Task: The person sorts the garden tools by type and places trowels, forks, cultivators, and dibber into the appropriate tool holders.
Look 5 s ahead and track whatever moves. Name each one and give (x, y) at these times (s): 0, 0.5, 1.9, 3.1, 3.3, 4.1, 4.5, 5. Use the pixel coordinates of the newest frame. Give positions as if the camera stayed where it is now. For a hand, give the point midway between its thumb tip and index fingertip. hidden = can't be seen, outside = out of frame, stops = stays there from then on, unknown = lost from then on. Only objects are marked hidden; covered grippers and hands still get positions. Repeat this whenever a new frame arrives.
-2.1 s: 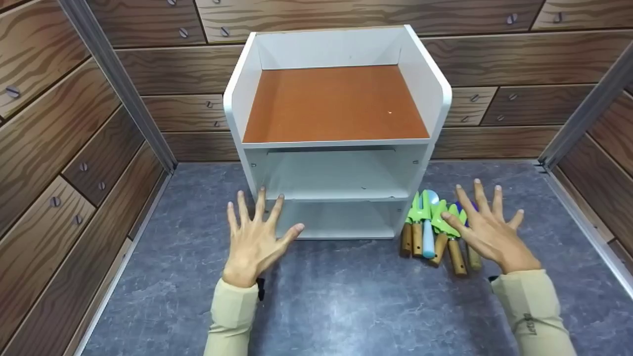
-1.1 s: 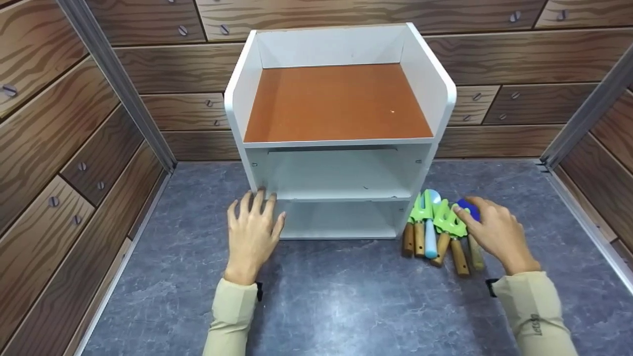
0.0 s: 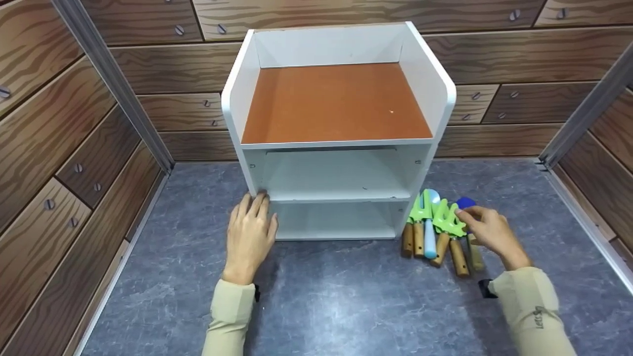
green garden fork with wooden handle: (445, 233) (445, 233) hidden hidden hidden (458, 232) (459, 234) (466, 236)
light blue plastic trowel: (428, 224) (428, 224) (428, 224) (428, 224) (428, 224) (432, 195) stops
dark blue trowel with wooden handle: (473, 240) (473, 240) (473, 240) (473, 240) (473, 240) (473, 240) (473, 240) (484, 233)
right hand: (460, 214) (456, 218) (432, 216) (429, 220) (426, 225) (426, 237) stops

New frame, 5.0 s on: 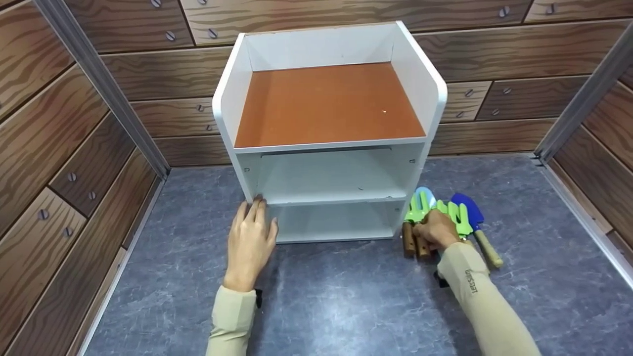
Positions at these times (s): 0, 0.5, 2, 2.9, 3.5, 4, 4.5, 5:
green garden fork with wooden handle: (418, 221) (426, 222) (430, 217) (437, 214) (439, 211) (442, 206) stops
green garden fork with wooden handle: (463, 233) (471, 235) hidden hidden (459, 249) stops
light blue plastic trowel: (425, 196) (433, 198) (424, 227) stops
dark blue trowel with wooden handle: (477, 230) (485, 229) (463, 209) stops
right hand: (427, 235) (434, 236) (439, 227) (446, 224) (448, 222) (450, 217) stops

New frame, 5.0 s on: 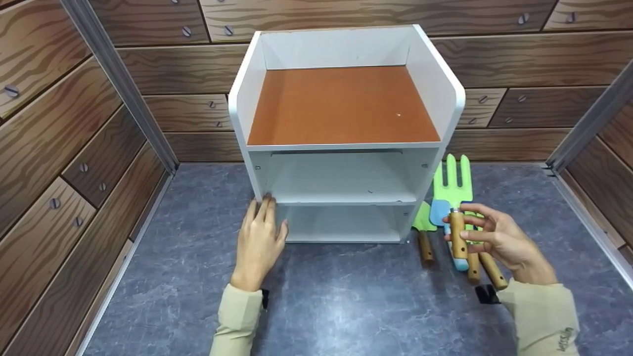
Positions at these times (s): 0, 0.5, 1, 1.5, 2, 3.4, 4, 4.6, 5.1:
green garden fork with wooden handle: (456, 209) (462, 206) (465, 205) (452, 204) (434, 200) (396, 195) (381, 188) (364, 179) (349, 171)
right hand: (462, 224) (468, 223) (471, 223) (459, 222) (440, 217) (407, 214) (393, 207) (381, 200) (366, 192)

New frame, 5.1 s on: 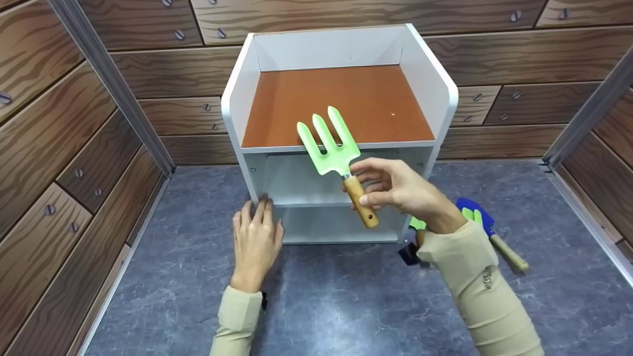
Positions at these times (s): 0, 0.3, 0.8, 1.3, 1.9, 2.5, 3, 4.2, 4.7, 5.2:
green garden fork with wooden handle: (344, 171) (333, 165) (316, 153) (304, 141) (301, 136) (302, 132) (303, 119) (276, 98) stops
right hand: (362, 192) (351, 187) (333, 172) (321, 156) (320, 153) (320, 148) (317, 133) (290, 127) (294, 127) (320, 126)

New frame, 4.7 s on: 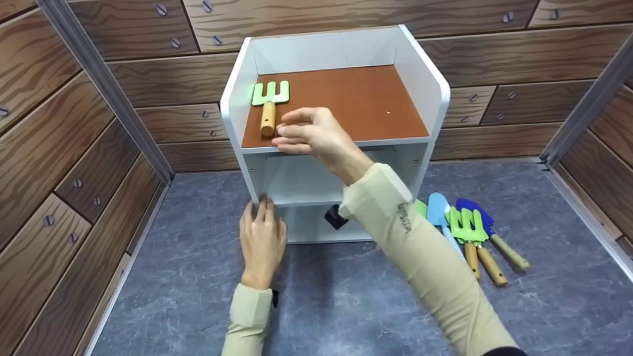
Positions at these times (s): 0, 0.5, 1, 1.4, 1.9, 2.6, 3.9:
right hand: (291, 132) (317, 130) (330, 149) (343, 157) (366, 171) (386, 182) (406, 198)

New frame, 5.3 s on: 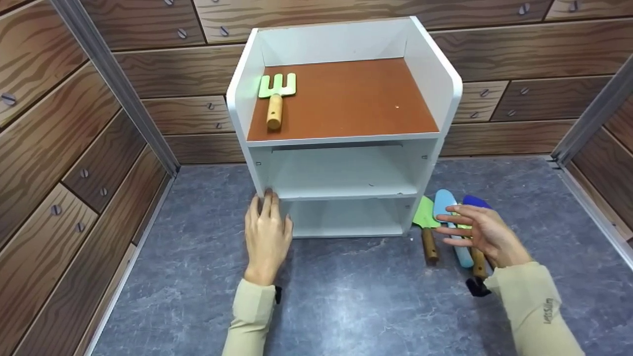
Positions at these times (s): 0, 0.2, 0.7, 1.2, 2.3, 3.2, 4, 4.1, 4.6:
green garden fork with wooden handle: (478, 253) (478, 253) (478, 253) (478, 253) (478, 253) (478, 253) (472, 238) stops
right hand: (453, 211) (454, 212) (463, 217) (470, 222) (493, 231) (498, 238) (482, 250) (481, 251) (480, 256)

